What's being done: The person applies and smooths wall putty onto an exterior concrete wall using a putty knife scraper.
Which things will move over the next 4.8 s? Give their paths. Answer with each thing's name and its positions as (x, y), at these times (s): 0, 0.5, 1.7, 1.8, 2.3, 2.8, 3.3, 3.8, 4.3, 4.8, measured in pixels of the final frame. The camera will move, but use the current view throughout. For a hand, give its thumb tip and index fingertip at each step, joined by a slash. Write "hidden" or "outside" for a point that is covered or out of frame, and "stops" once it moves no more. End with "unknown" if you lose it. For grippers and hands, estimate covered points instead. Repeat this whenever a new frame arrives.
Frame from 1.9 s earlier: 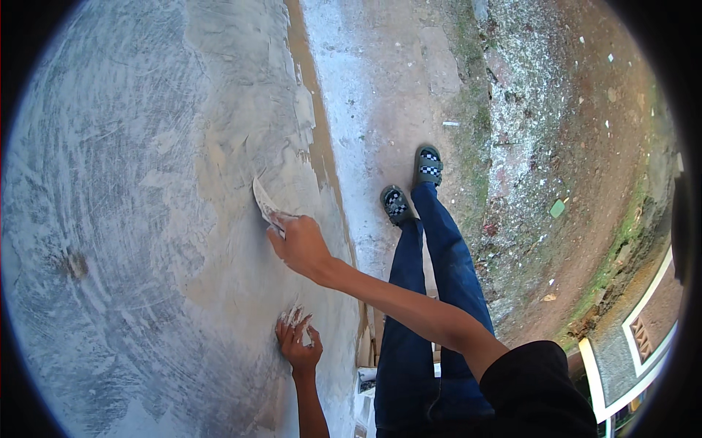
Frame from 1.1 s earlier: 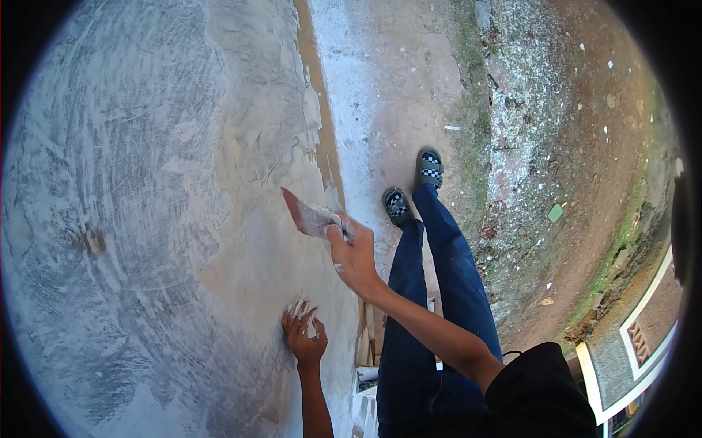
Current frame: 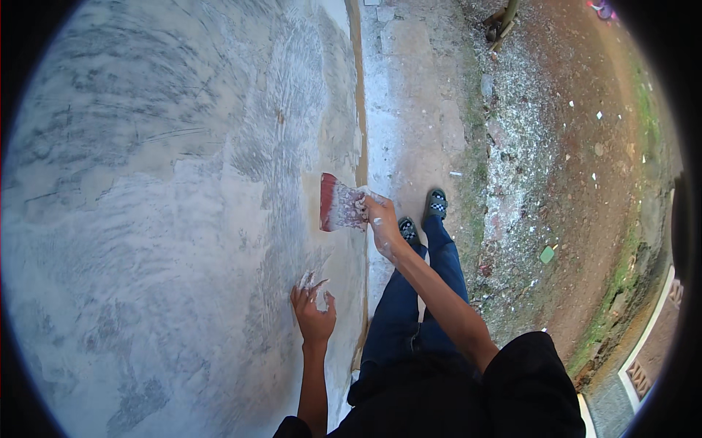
red putty scraper: (341, 204) (317, 255) (398, 347) (395, 349) (396, 366) (385, 396) (390, 389) (388, 384) (395, 382) (394, 382)
left hand: (325, 294)/(324, 282) (289, 345)/(285, 334) (289, 398)/(282, 398) (299, 404)/(289, 403) (399, 400)/(396, 396) (422, 385)/(422, 380) (412, 377)/(414, 373) (410, 379)/(412, 376) stops
right hand: (359, 201)/(349, 203) (345, 245)/(333, 250) (420, 335)/(409, 337) (412, 337)/(401, 339) (391, 362)/(389, 363) (378, 399)/(379, 393) (387, 393)/(383, 388) (383, 391)/(380, 385) (390, 388)/(388, 382) (391, 387)/(388, 383)

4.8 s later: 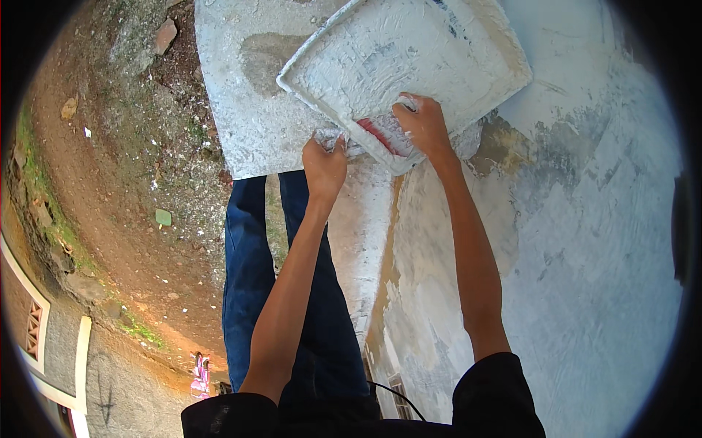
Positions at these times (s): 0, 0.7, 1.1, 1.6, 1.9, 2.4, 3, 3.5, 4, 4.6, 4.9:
red putty scraper: (387, 129) (411, 111) (385, 142) (373, 165) (374, 161) (379, 150) (384, 146) (416, 114) (391, 127) (392, 132) (427, 115)
left hand: (341, 138)/(336, 134) (342, 139)/(338, 134) (342, 140)/(338, 135) (345, 146)/(342, 140) (343, 147)/(339, 140) (319, 130)/(320, 127) (320, 126)/(317, 121) (323, 130)/(330, 132) stops
right hand: (397, 107)/(403, 110) (431, 92)/(432, 99) (388, 149)/(398, 125) (373, 184)/(375, 165) (379, 184)/(378, 161) (392, 174)/(388, 156) (403, 159)/(400, 138) (440, 115)/(442, 91) (415, 123)/(406, 100) (416, 132)/(410, 111) (444, 117)/(437, 97)

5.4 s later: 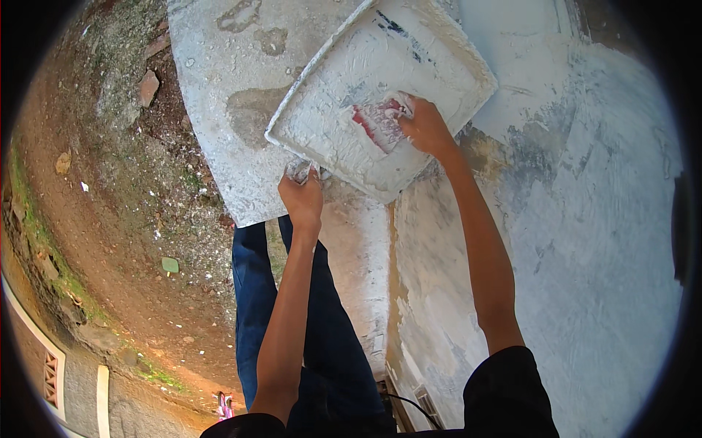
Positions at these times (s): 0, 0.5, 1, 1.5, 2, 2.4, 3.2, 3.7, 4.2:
red putty scraper: (380, 123) (385, 102) (361, 114) (344, 110) (361, 87) (339, 107) (349, 171) (330, 116) (313, 110)
right hand: (415, 111)/(414, 96) (402, 101)/(394, 83) (381, 98)/(369, 81) (365, 94)/(355, 79) (382, 77)/(374, 61) (367, 90)/(362, 77) (369, 170)/(349, 159) (345, 145)/(326, 132) (330, 131)/(313, 123)

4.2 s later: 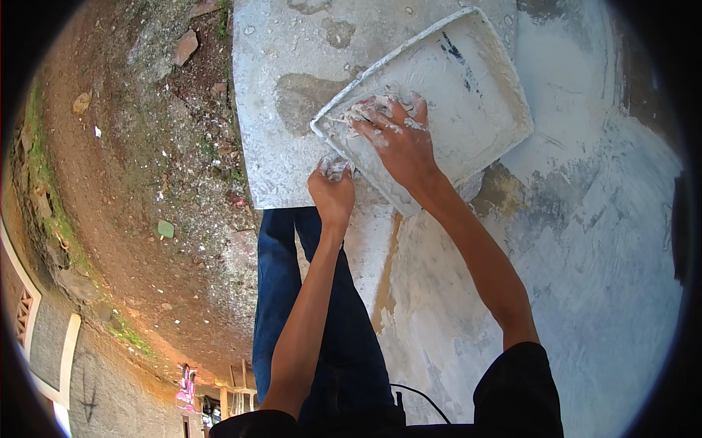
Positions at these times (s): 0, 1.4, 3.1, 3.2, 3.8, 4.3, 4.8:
red putty scraper: (362, 112) (366, 118) (398, 156) (421, 96) (458, 74) (454, 68) (466, 66)
white putty-coated rectangular tray: (424, 113) (423, 112) (423, 113) (426, 113) (441, 111) (443, 113) (433, 112)
left hand: (347, 165)/(343, 158) (346, 166)/(341, 158) (340, 170)/(337, 163) (341, 170)/(336, 163) (310, 126)/(302, 118) (358, 71)/(355, 73) (349, 70)/(349, 69)
right hand: (373, 136)/(359, 124) (379, 149)/(366, 141) (403, 169)/(390, 153) (421, 129)/(415, 105) (455, 98)/(456, 79) (450, 97)/(448, 76) (466, 87)/(460, 67)

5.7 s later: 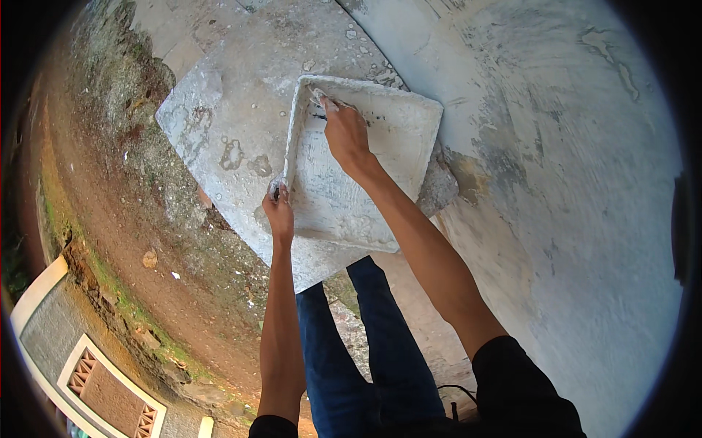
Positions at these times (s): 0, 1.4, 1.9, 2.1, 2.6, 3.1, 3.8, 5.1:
red putty scraper: (321, 100) (310, 106) (332, 114) (312, 110) (337, 124) (408, 122) (365, 128) (322, 131)
right hand: (332, 115)/(326, 105) (316, 113)/(321, 115) (332, 112)/(342, 112) (324, 113)/(336, 111) (348, 121)/(353, 122) (410, 137)/(414, 125) (382, 141)/(373, 131) (341, 132)/(329, 121)

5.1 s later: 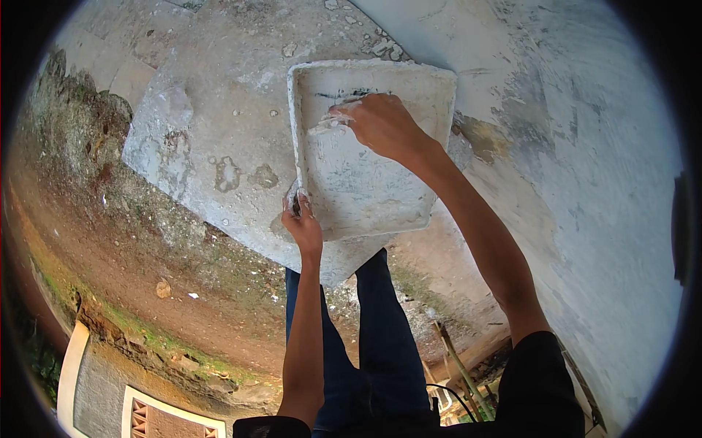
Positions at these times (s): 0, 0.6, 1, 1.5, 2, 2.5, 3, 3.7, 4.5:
red putty scraper: (332, 122) (357, 193) (353, 207) (385, 179) (404, 151) (434, 183) (441, 204) (447, 181) (406, 220)
left hand: (302, 194)/(309, 197) (302, 193)/(306, 191) (296, 198)/(294, 193) (294, 198)/(289, 193) (294, 198)/(288, 191) (296, 199)/(290, 191) (294, 198)/(288, 189) (300, 194)/(299, 186) (297, 193)/(298, 188)
right hand: (355, 119)/(337, 109) (373, 204)/(356, 198) (359, 224)/(345, 216) (400, 201)/(385, 188) (404, 176)/(404, 162) (435, 197)/(444, 188) (432, 209)/(446, 200) (443, 196)/(453, 187) (413, 237)/(407, 223)

